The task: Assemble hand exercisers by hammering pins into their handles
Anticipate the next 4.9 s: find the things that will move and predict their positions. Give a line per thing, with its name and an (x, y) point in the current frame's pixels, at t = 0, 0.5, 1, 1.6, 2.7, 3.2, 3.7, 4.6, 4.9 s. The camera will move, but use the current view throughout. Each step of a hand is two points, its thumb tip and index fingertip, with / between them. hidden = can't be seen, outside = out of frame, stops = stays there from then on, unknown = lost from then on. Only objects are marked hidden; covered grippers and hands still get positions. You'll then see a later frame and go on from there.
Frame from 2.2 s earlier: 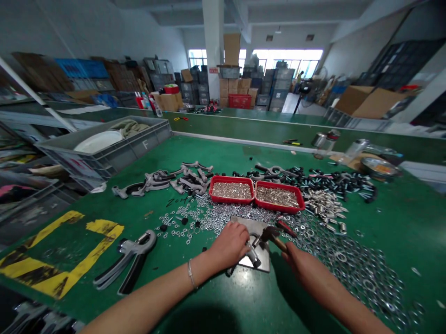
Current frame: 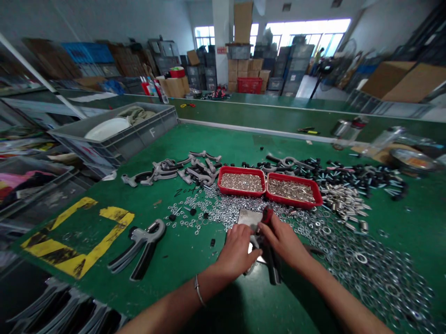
wooden-handled claw hammer: (314, 269) (314, 269) (314, 269) (314, 269) (314, 269) (314, 269) (319, 267) (294, 254) (313, 262)
red-handled screwdriver: (265, 223) (289, 218) hidden hidden (318, 230) stops
grey and black hand exerciser: (263, 252) (264, 248) stops
left hand: (260, 252)/(256, 238) (261, 254)/(255, 236) (241, 180)/(238, 174) (256, 227)/(255, 229) (261, 239)/(259, 239) (243, 191)/(243, 192) (239, 183)/(236, 180) (252, 203)/(254, 203) (259, 223)/(261, 220)
right hand: (261, 226)/(264, 227) (285, 222)/(283, 226) (263, 189)/(264, 192) (254, 181)/(253, 182) (266, 240)/(265, 242) (267, 241)/(263, 240) (323, 280)/(328, 280) (296, 260)/(292, 274) (311, 273)/(304, 277)

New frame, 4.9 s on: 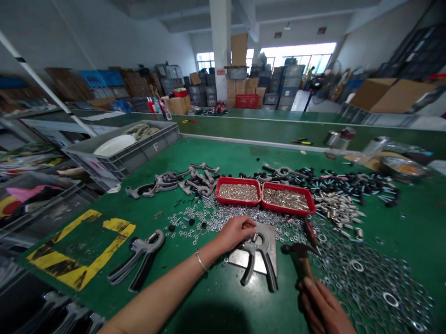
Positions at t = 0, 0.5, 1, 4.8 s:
wooden-handled claw hammer: (306, 269) (305, 272) (300, 253) (311, 288)
grey and black hand exerciser: (259, 254) (257, 256) (259, 254) (141, 256)
right hand: (304, 280)/(300, 286) (305, 279)/(300, 289) (298, 264)/(297, 270) unknown

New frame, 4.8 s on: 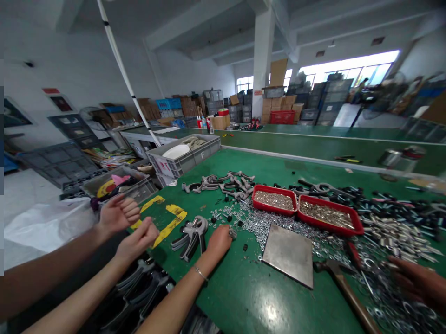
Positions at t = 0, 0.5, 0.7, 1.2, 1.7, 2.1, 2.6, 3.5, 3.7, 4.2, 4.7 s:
grey exerciser handle with metal spring: hidden hidden (279, 252) (282, 256) (286, 256) (293, 250) (296, 258) (310, 264) (310, 266) (282, 219) (303, 240)

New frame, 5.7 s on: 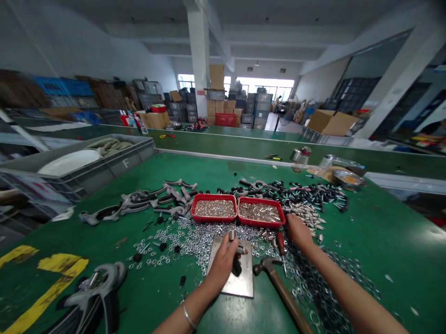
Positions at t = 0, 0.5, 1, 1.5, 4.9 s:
grey exerciser handle with metal spring: (237, 254) (241, 261) (242, 267) (245, 258) (228, 255)
left hand: (235, 237)/(237, 240) (236, 244)/(242, 244) (238, 253)/(243, 256) (238, 249)/(236, 250) unknown
right hand: (288, 222)/(284, 221) (269, 250)/(269, 238) (253, 279)/(248, 268) (247, 250)/(243, 280) unknown

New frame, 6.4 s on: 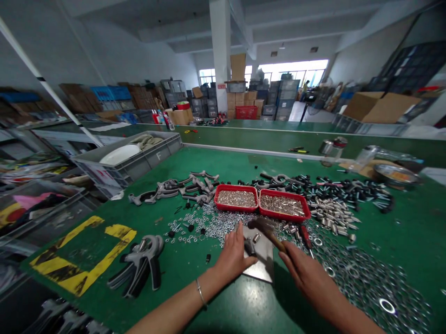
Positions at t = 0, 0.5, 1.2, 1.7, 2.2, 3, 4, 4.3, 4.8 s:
wooden-handled claw hammer: (280, 246) (285, 248) (294, 251) stops
grey exerciser handle with metal spring: (249, 246) (250, 246) (270, 278) (264, 271) (267, 283) (271, 269) (257, 250) stops
grey and black exerciser handle: hidden hidden (197, 193) (225, 255) (248, 269) (258, 262) (243, 241) stops
left hand: (255, 260)/(243, 223) (255, 259)/(243, 225) (195, 197)/(198, 199) (232, 230)/(234, 235) (260, 254)/(257, 264) (271, 281)/(261, 249) (272, 203)/(270, 205) (269, 200)/(269, 202) (267, 202)/(271, 203)
right hand: (281, 255)/(277, 252) (287, 252)/(285, 252) (276, 253)/(270, 261) (262, 248)/(266, 255) (265, 260)/(269, 268) (265, 254)/(261, 255) (281, 204)/(280, 205) (289, 205)/(284, 203) (268, 230)/(268, 235)

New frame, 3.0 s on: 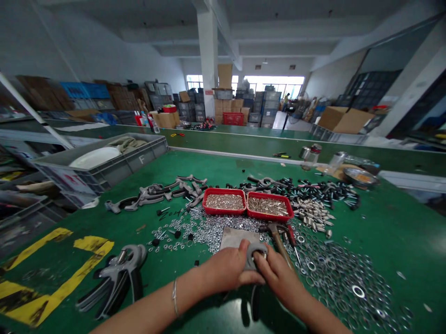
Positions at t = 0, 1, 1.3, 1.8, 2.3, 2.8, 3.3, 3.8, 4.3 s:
wooden-handled claw hammer: (281, 247) (281, 247) (281, 247) (281, 247) (282, 245) (283, 244) (271, 240) (275, 250) (294, 271)
red-handled screwdriver: (293, 241) (293, 241) (293, 241) (293, 241) (293, 241) (293, 241) (293, 241) (293, 241) (290, 233)
grey exerciser handle with metal spring: (260, 269) (247, 251) (247, 251) (246, 251) (246, 252) (246, 254) (249, 251) (250, 250) (247, 259)
grey and black exerciser handle: (247, 263) (233, 244) (233, 244) (233, 244) (232, 242) (240, 240) (238, 244) (235, 247) (232, 251)
left hand: (261, 279)/(250, 249) (260, 204)/(258, 207) (258, 202)/(257, 204) (255, 203)/(259, 205) (238, 227)/(237, 231) (243, 236)/(241, 239) (249, 244)/(246, 244) (246, 253)/(239, 225) (233, 248)/(234, 239)
right hand: (254, 254)/(250, 255) (268, 205)/(267, 206) (275, 206)/(271, 204) (257, 230)/(257, 235) (253, 231)/(254, 234) (273, 241)/(279, 240) (268, 237)/(269, 244) (266, 243)/(266, 259) (287, 231)/(295, 238)

